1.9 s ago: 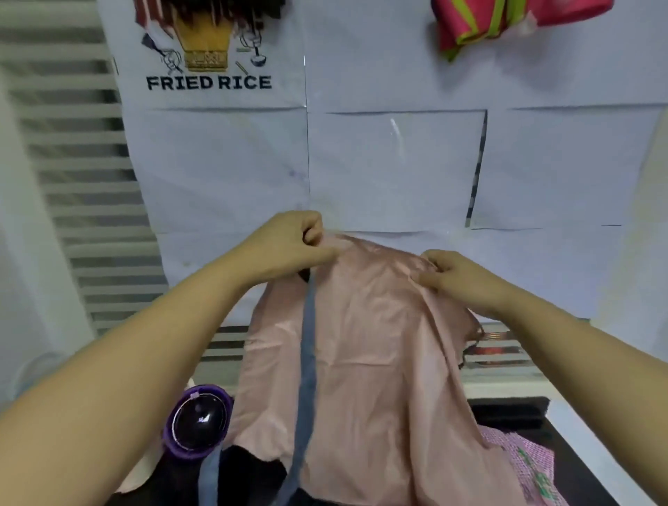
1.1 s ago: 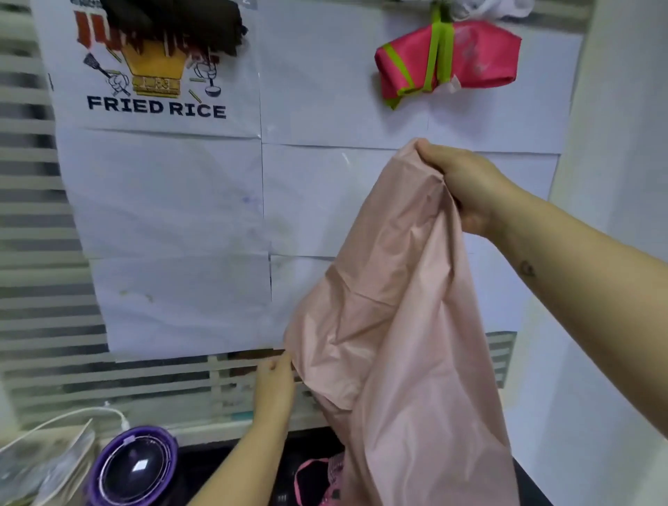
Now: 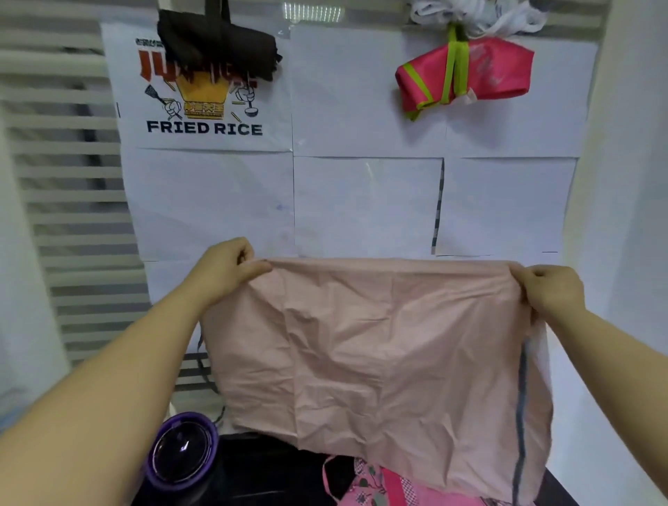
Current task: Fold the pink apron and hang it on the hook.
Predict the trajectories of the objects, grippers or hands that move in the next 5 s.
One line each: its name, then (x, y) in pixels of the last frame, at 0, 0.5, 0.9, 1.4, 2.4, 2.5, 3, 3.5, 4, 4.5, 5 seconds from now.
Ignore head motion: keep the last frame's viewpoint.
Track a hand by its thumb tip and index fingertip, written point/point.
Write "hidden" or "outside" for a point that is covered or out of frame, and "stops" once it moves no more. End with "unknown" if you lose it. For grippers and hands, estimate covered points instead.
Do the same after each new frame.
pale pink apron with blue-grey straps: (381, 365) (359, 382) (359, 387) (347, 382) (320, 397) (319, 397) (330, 379) (373, 375) (364, 377) (405, 395) (383, 404)
left hand: (271, 261)/(249, 265) (247, 254)/(253, 272) (250, 241)/(255, 251) (204, 262)/(208, 274) (221, 264)/(223, 289) (220, 262)/(223, 288) (253, 266)/(239, 282) (291, 308)/(294, 279) (237, 265)/(262, 263) (250, 290)/(272, 288) (258, 318)/(255, 311)
right hand: (513, 260)/(526, 294) (505, 302)/(494, 294) (505, 331)/(501, 325) (492, 298)/(479, 292) (414, 346)/(429, 357) (414, 375)/(417, 363) (433, 279)/(435, 295) (469, 269)/(485, 287) (459, 336)/(497, 329) (549, 305)/(547, 308) (551, 342)/(546, 349)

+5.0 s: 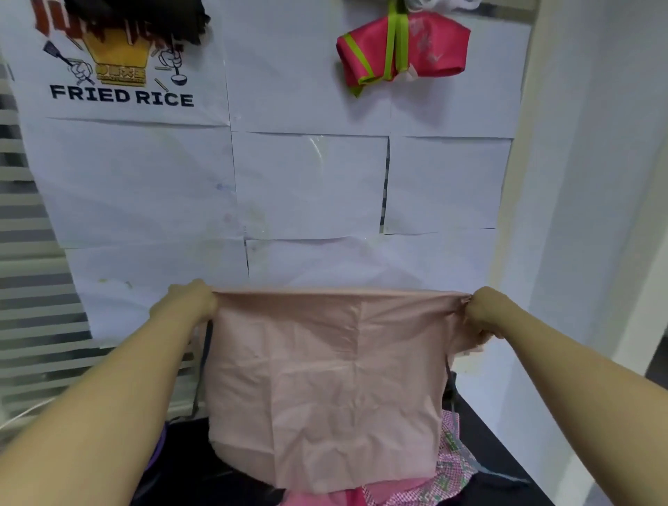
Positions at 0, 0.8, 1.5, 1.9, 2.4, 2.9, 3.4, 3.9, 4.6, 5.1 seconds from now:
pale pink apron with blue-grey straps: (329, 381) outside (340, 494) (332, 486) (328, 471) (327, 477) (340, 449) (332, 478) (339, 476) (327, 483)
left hand: (200, 305)/(197, 298) outside (201, 456)/(198, 456) (208, 471)/(212, 480) (286, 445)/(279, 423) outside/(366, 476) (343, 477)/(350, 454) outside/(360, 485) outside/(367, 496) outside/(358, 497)
right hand: (481, 312)/(476, 319) outside (476, 441)/(480, 448) (444, 416)/(438, 419) (426, 407)/(433, 395) (449, 478)/(452, 489) (477, 397)/(468, 409) (469, 474)/(470, 489) (447, 397)/(442, 393) (439, 375)/(441, 380)

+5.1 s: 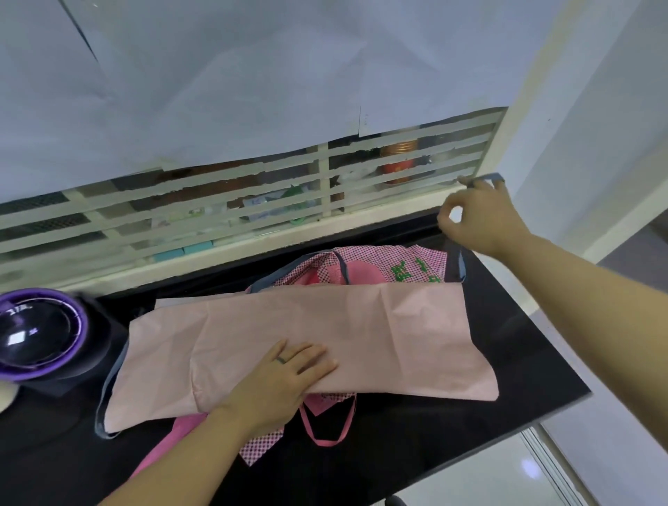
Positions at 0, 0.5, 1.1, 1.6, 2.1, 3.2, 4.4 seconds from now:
pale pink apron with blue-grey straps: (297, 344) (294, 350) (314, 348) (303, 362) (313, 368) (320, 367) (315, 369)
left hand: (302, 394)/(336, 350) (321, 378)/(349, 346) (208, 421)/(240, 380) (171, 414)/(173, 411) (127, 406)/(134, 396) (224, 303)/(221, 308) (299, 345)/(276, 318)
right hand: (443, 213)/(443, 220) (381, 391)/(371, 337) (441, 387)/(428, 369) (301, 403)/(306, 382) (291, 459)/(274, 442) (313, 300)/(321, 297) (418, 296)/(427, 285)

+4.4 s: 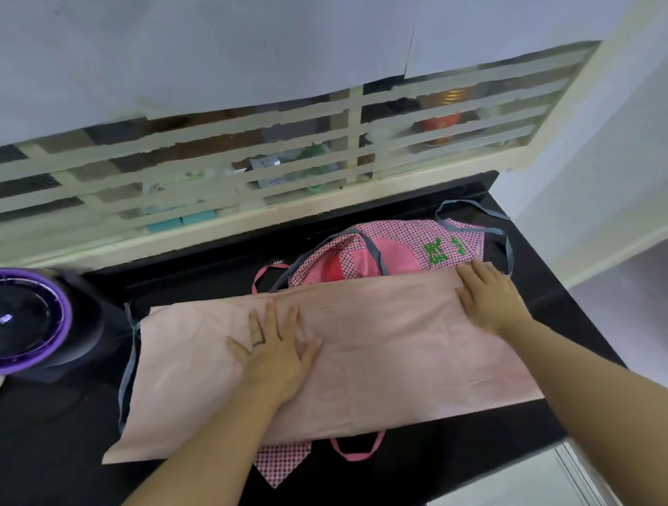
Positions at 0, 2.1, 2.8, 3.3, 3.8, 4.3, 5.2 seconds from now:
pale pink apron with blue-grey straps: (334, 360) hidden (302, 365) (299, 373) (302, 372) (296, 371) (311, 370)

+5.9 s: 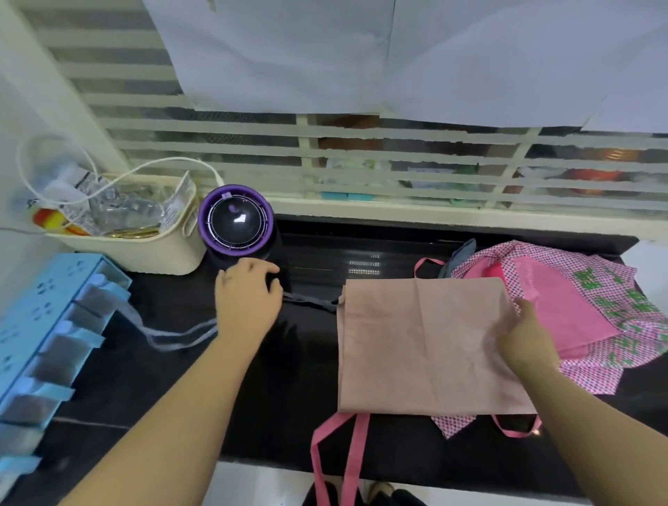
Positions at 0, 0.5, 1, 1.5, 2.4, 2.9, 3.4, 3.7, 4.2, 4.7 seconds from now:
pale pink apron with blue-grey straps: (428, 346) (435, 346) (401, 351) (377, 348) (384, 351) (384, 358) (388, 360) (389, 351) stops
left hand: (271, 280)/(273, 269) (449, 340)/(449, 315) (382, 279)/(421, 305) (349, 317)/(361, 315) (354, 328)/(347, 307) (391, 361)/(382, 321) (388, 357)/(378, 315) (393, 283)/(394, 297) (358, 311)/(361, 319) (357, 312)/(361, 314)
right hand: (510, 321)/(517, 301) (499, 346)/(504, 330) (417, 326)/(412, 286) (357, 366)/(354, 333) (388, 423)/(362, 390) (412, 354)/(421, 326) (396, 356)/(391, 323) (408, 335)/(387, 308) (424, 351)/(442, 336) (435, 374)/(429, 356)

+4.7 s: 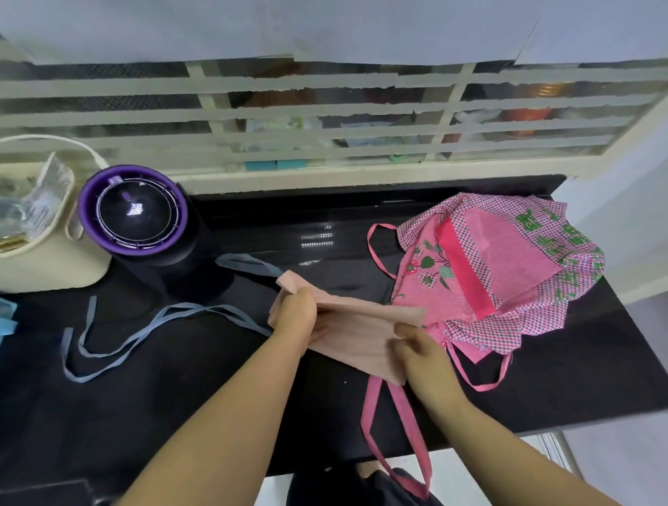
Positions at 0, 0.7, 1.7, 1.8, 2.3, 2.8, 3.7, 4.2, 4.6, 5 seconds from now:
pale pink apron with blue-grey straps: (350, 329) (343, 331) (341, 337) (335, 334) (331, 336) (334, 339) (455, 234) (447, 204) (393, 214) (408, 293)
left hand: (306, 293)/(312, 294) (289, 290)/(286, 296) (281, 286)/(271, 271) (285, 282)/(258, 256) (323, 331)/(347, 303) (334, 330)/(311, 281) (349, 177)/(360, 191) (396, 209)/(395, 239) (442, 207)/(432, 231) (382, 248)/(380, 272)
right hand: (394, 344)/(386, 327) (393, 339)/(387, 338) (386, 369)/(403, 340) (390, 367)/(377, 326) (381, 376)/(346, 346) (326, 343)/(334, 337) (482, 259)/(424, 238) (438, 206)/(439, 202) (410, 242)/(388, 205) (425, 177)/(394, 78)

